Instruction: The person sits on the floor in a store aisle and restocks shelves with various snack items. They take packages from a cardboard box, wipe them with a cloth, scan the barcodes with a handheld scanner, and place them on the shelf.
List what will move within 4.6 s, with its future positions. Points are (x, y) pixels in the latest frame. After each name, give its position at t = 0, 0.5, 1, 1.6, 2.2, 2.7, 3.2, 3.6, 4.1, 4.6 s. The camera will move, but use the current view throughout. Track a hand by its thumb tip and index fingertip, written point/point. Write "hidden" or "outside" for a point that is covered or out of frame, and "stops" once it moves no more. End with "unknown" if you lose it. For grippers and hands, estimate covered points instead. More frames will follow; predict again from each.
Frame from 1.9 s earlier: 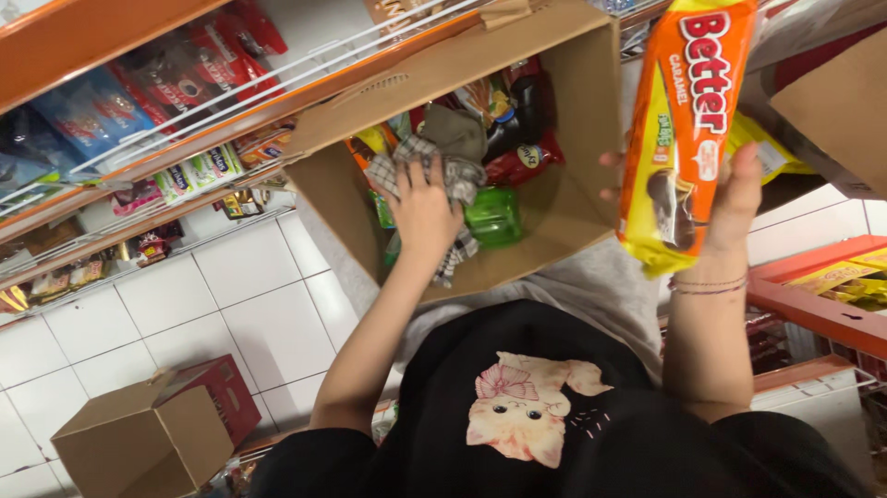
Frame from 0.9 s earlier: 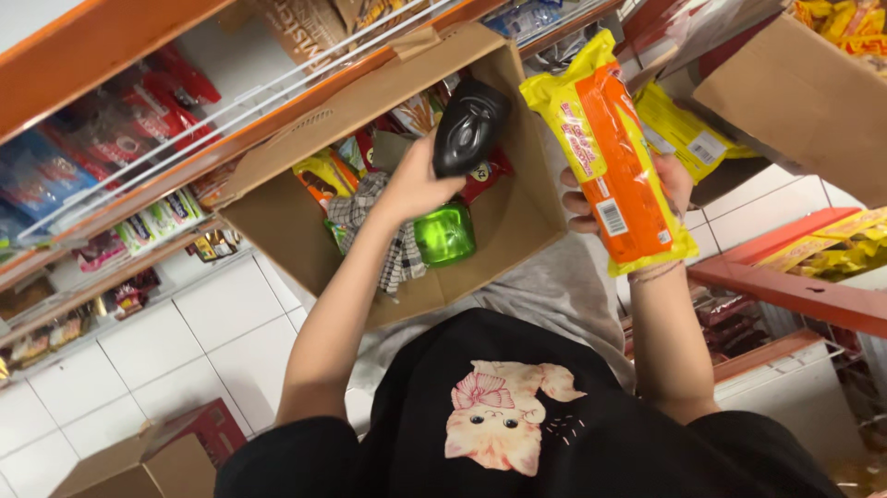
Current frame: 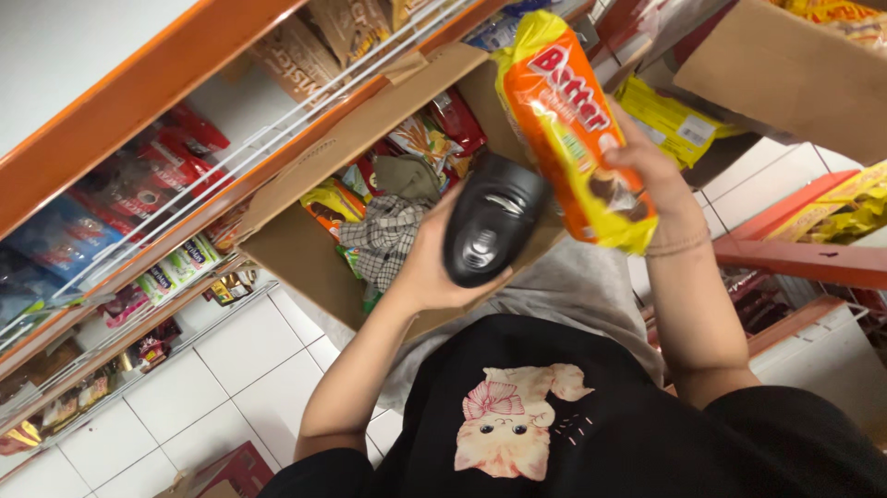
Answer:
orange Better caramel biscuit pack: (578, 134) (500, 121) outside outside outside outside outside stops
black handheld barcode scanner: (492, 221) (437, 197) (343, 194) outside outside outside (298, 133) (387, 290) (375, 263) (376, 261)
left hand: (502, 271)/(494, 208) (473, 260)/(470, 179) (425, 254)/(353, 77) outside outside outside (366, 162)/(329, 122) (417, 304)/(398, 277) (408, 275)/(396, 267) (409, 271)/(393, 262)
right hand: (610, 148)/(576, 105) (542, 193)/(553, 90) (540, 150)/(569, 20) outside outside outside outside (455, 206)/(444, 190) (458, 164)/(466, 156) (459, 181)/(468, 142)

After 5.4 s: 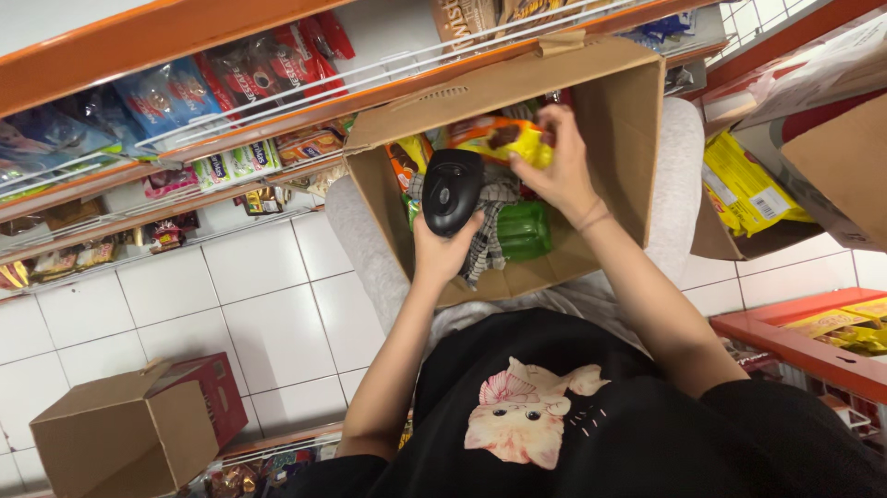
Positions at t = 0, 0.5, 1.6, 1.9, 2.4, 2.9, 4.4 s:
orange Better caramel biscuit pack: (502, 141) (597, 161) (600, 81) outside outside outside hidden
black handheld barcode scanner: (452, 192) (533, 234) (520, 144) (537, 4) (624, 40) outside (437, 165)
left hand: (482, 215)/(468, 200) (556, 269)/(539, 225) (549, 229)/(549, 153) (572, 125)/(567, 38) outside outside (476, 195)/(452, 163)
right hand: (515, 151)/(538, 121) (688, 171)/(677, 161) (600, 236)/(585, 251) (635, 135)/(704, 63) outside outside (635, 29)/(642, 18)

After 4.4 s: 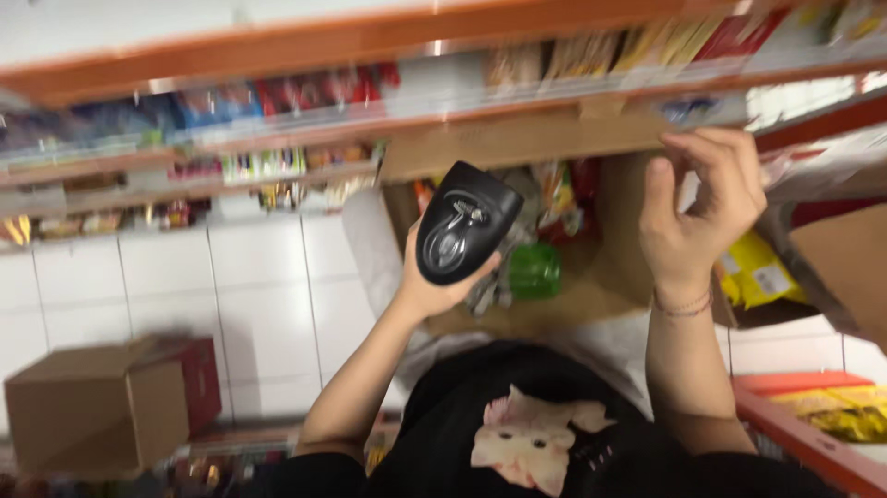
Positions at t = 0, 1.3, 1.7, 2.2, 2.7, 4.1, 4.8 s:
black handheld barcode scanner: (466, 223) (412, 261) (426, 259) (417, 264) (414, 262) (560, 334) (578, 265)
checkered cloth: (488, 284) (577, 178) (586, 203) stops
green Sari Gandum biscuit pack: hidden (454, 251) (452, 240) (451, 227) (537, 255) (645, 226) (664, 200)
left hand: (495, 256)/(480, 224) (437, 283)/(435, 267) (454, 282)/(449, 278) (447, 286)/(444, 279) (442, 295)/(439, 256) (533, 375)/(568, 305) (607, 338)/(620, 211)
right hand: (659, 152)/(666, 146) (594, 214)/(575, 182) (465, 238)/(475, 224) (468, 248)/(463, 222) (540, 257)/(554, 239) (660, 269)/(643, 195) (667, 338)/(720, 270)

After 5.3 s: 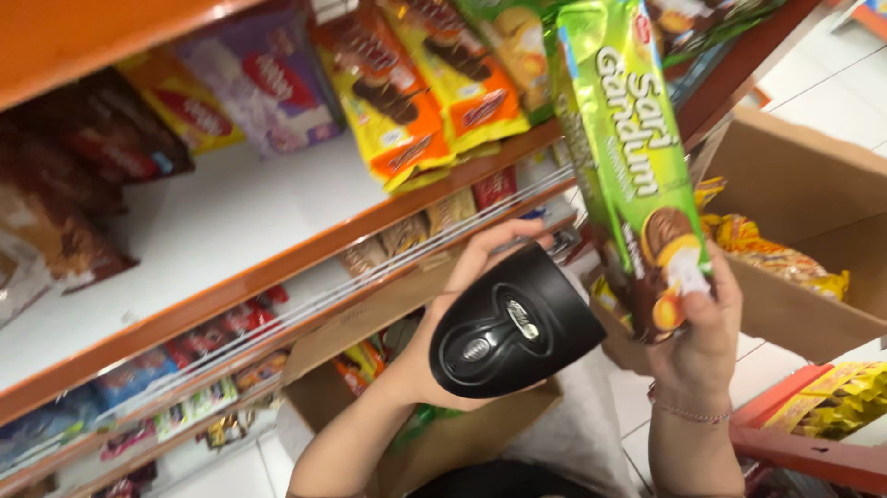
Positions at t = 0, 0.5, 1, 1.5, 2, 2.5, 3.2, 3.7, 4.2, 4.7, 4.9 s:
black handheld barcode scanner: (513, 325) (650, 151) (643, 103) (558, 201) (394, 355) (333, 377) (343, 410) stops
checkered cloth: (455, 319) (455, 319) (455, 319) (455, 319) (455, 319) (463, 321) (436, 363) stops
olive green cloth: (398, 336) (398, 336) (398, 336) (398, 336) (398, 336) (398, 336) (399, 334) (389, 333) (368, 414) (339, 395) (371, 414)
green Sari Gandum biscuit pack: (626, 166) (712, 13) outside outside hidden hidden hidden hidden hidden hidden hidden
green and white vegetable cheese sticks pack: (430, 302) (430, 302) (430, 302) (430, 302) (430, 302) (430, 302) (435, 305) (418, 304) (395, 355) (423, 403) (407, 347)
left hand: (545, 379)/(550, 299) (606, 265)/(633, 213) (602, 236)/(619, 186) (549, 298)/(551, 249) (420, 390)/(410, 364) (384, 381)/(341, 348) (419, 363)/(402, 312) (393, 334)/(385, 323) (423, 424)/(375, 381) (399, 380)/(368, 354) (424, 408)/(422, 384)
right hand: (694, 296)/(677, 240) (813, 111)/(762, 80) (720, 50)/(758, 29) (683, 85)/(726, 59) (515, 251)/(519, 231) (463, 322)/(456, 286) (443, 304)/(450, 277) (429, 314)/(437, 285) (432, 373)/(420, 310) (445, 357)/(412, 337) (456, 325)/(411, 322)

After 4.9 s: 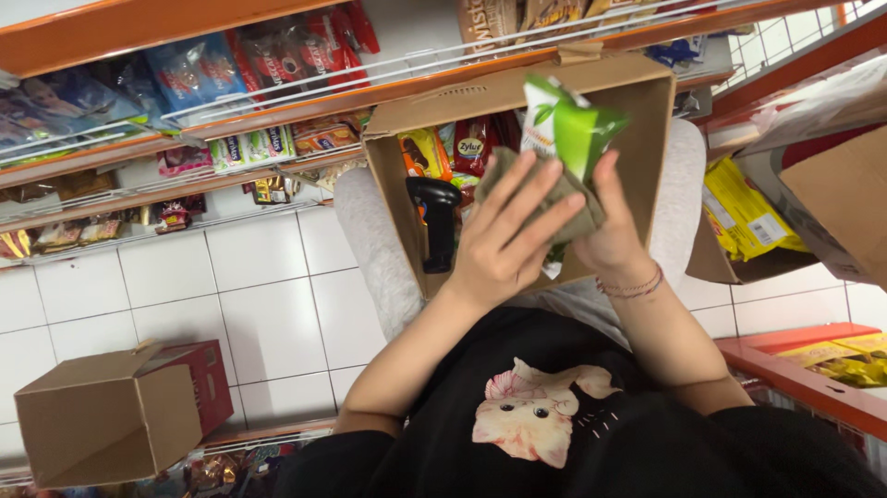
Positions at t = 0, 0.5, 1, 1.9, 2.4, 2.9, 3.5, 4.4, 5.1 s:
checkered cloth: (592, 181) (592, 181) (592, 181) (592, 181) (602, 166) (691, 227) (675, 124) (546, 147) (583, 218)
olive green cloth: (541, 201) (476, 172) (537, 143) (501, 158) (489, 166) stops
green and white vegetable cheese sticks pack: (565, 152) (615, 157) (566, 173) (744, 177) (737, 198) (634, 178) (641, 131) (583, 168) (707, 133)
left hand: (548, 227)/(574, 196) (450, 200)/(453, 146) (570, 176)/(546, 108) (538, 182)/(521, 140) (570, 197)/(569, 167) (630, 326)/(656, 261) (598, 204)/(602, 115) (553, 222)/(527, 115) (585, 267)/(585, 223)
right hand: (615, 151)/(549, 136) (639, 153)/(577, 135) (566, 195)/(561, 157) (797, 182)/(729, 142) (770, 206)/(717, 174) (655, 206)/(605, 200) (620, 181)/(608, 146) (591, 197)/(592, 142) (738, 164)/(714, 128)

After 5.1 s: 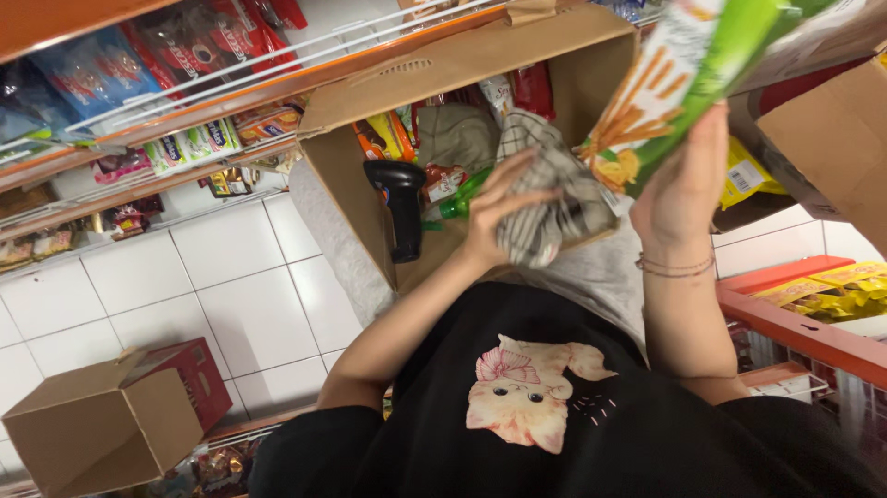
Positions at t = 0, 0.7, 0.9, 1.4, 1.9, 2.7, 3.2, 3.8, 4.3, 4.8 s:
black handheld barcode scanner: (399, 201) (392, 192) (394, 193) (463, 248) (429, 281) outside outside outside (170, 263) (381, 235)
checkered cloth: (552, 191) (492, 133) stops
green and white vegetable cheese sticks pack: (679, 83) (530, 162) (513, 145) (593, 88) (557, 107) outside outside outside hidden hidden
left hand: (562, 236)/(557, 191) (435, 217)/(402, 175) (438, 214)/(386, 167) (496, 286)/(466, 234) (497, 300)/(472, 248) (173, 218)/(72, 165) outside outside (345, 252)/(308, 216) (438, 244)/(431, 245)
right hand: (714, 113)/(686, 75) (564, 168)/(537, 137) (530, 184)/(528, 120) (577, 150)/(599, 79) (589, 129)/(558, 63) (66, 41)/outside outside outside (273, 103)/(244, 81) (415, 171)/(414, 145)

